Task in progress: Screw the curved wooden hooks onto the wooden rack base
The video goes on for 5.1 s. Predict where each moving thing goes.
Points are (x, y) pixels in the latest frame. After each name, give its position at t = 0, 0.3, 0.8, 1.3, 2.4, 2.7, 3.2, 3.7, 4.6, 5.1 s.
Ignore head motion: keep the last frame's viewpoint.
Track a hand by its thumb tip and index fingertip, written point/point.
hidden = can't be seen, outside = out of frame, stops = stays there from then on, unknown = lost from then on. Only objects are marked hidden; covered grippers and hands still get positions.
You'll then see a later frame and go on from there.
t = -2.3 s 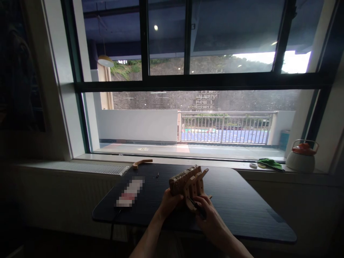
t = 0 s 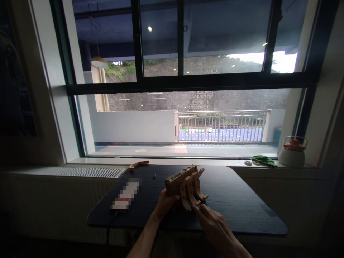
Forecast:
black-handled screwdriver: (196, 206) (198, 205) (196, 208) (195, 203) (197, 209) (198, 203) (196, 203) (193, 205) (193, 206) (204, 197)
left hand: (179, 197)/(180, 191) (179, 197)/(180, 191) (179, 197)/(179, 192) (179, 196)/(179, 192) (179, 196)/(179, 192) (178, 196)/(178, 192) (178, 197)/(179, 192) (179, 197)/(179, 193) (180, 197)/(179, 192) (175, 188)/(174, 189)
right hand: (203, 214)/(192, 207) (202, 209)/(196, 201) (198, 209)/(193, 205) (202, 209)/(195, 202) (200, 211)/(193, 200) (198, 202)/(195, 207) (202, 207)/(195, 203) (200, 212)/(191, 206) (193, 204)/(190, 207) (199, 199)/(200, 195)

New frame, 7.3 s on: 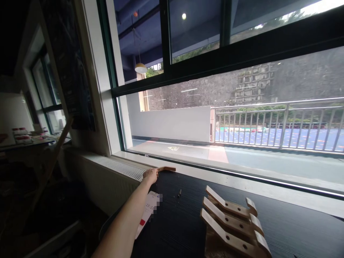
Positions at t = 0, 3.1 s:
curved wooden hook: (162, 169) outside
left hand: (158, 174)/(158, 175) (231, 249)/(228, 240)

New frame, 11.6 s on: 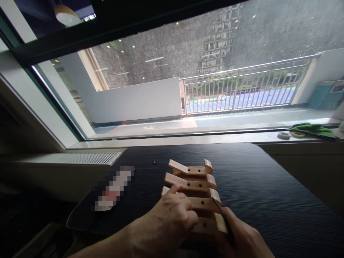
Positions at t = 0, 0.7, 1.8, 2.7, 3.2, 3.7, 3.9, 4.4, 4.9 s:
curved wooden hook: (200, 225) (201, 226) (209, 226) hidden hidden (196, 227) (197, 227) (211, 228) (212, 229)
small dark screw: hidden hidden hidden (197, 214) (190, 213) (186, 217) (187, 217) hidden hidden
left hand: (198, 225)/(196, 232) (196, 231)/(197, 235) (208, 227)/(210, 232) (195, 210)/(201, 213) (185, 211)/(193, 213) (181, 216)/(188, 219) (184, 217)/(189, 222) (206, 229)/(206, 231) (208, 226)/(208, 232)
right hand: (220, 225)/(211, 208) (219, 225)/(212, 210) (217, 226)/(213, 220) unknown

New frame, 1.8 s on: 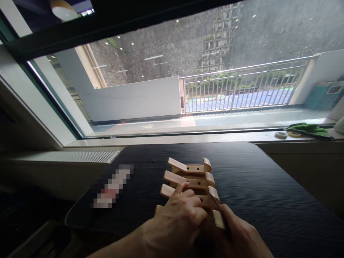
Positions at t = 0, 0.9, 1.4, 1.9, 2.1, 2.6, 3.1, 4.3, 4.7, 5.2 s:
black-handled screwdriver: (225, 219) hidden hidden (226, 221) (225, 220) (226, 222) stops
curved wooden hook: (207, 222) hidden hidden (195, 224) (196, 224) (210, 225) (210, 226) (212, 228) (211, 226) (213, 224)
small dark screw: hidden (196, 210) (189, 210) (185, 214) (186, 214) hidden hidden hidden hidden hidden
left hand: (207, 223)/(208, 228) (194, 207)/(200, 210) (184, 207)/(192, 209) (180, 212)/(187, 216) (183, 214)/(188, 218) (204, 225)/(204, 228) (206, 223)/(206, 228) (211, 232)/(211, 236) (208, 229)/(208, 231) (209, 229)/(208, 230)

